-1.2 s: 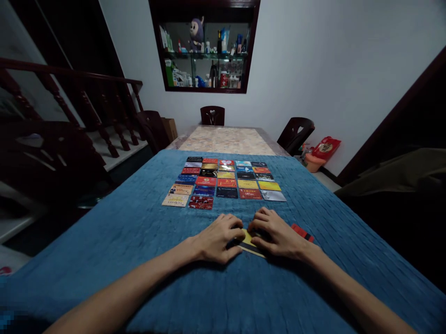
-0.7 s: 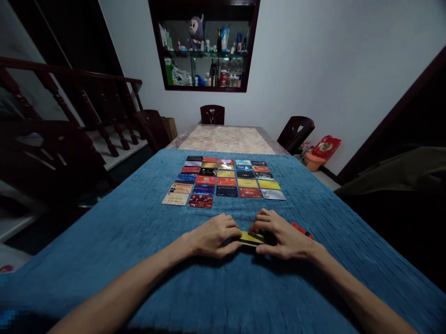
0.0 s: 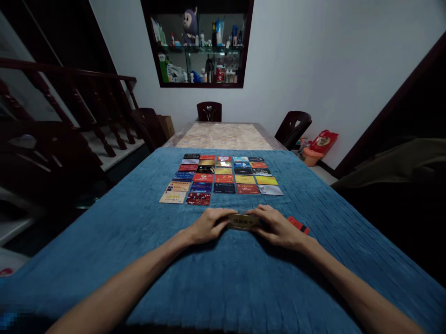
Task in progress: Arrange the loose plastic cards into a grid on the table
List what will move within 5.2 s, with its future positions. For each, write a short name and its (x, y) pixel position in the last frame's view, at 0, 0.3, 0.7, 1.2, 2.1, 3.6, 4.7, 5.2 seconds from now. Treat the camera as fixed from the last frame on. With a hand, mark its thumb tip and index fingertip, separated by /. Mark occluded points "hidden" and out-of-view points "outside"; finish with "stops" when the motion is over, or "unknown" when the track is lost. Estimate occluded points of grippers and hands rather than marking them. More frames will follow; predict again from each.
yellow plastic card: (242, 222) (243, 221) (241, 221) (239, 217) (225, 194) (225, 199) stops
red plastic card: (295, 225) (295, 225) (295, 225) (295, 225) (295, 225) (295, 225) (284, 237) (280, 238)
left hand: (228, 222)/(238, 215) (226, 224)/(240, 213) (227, 223)/(238, 214) (225, 221)/(235, 211) (217, 203)/(222, 191) (219, 204)/(220, 205) (266, 233)/(279, 231) (266, 236)/(273, 235)
right hand: (253, 227)/(242, 216) (253, 226)/(240, 213) (252, 228)/(240, 212) (249, 224)/(242, 210) (232, 204)/(229, 190) (234, 204)/(233, 198) (267, 201)/(263, 202) (269, 203)/(265, 204)

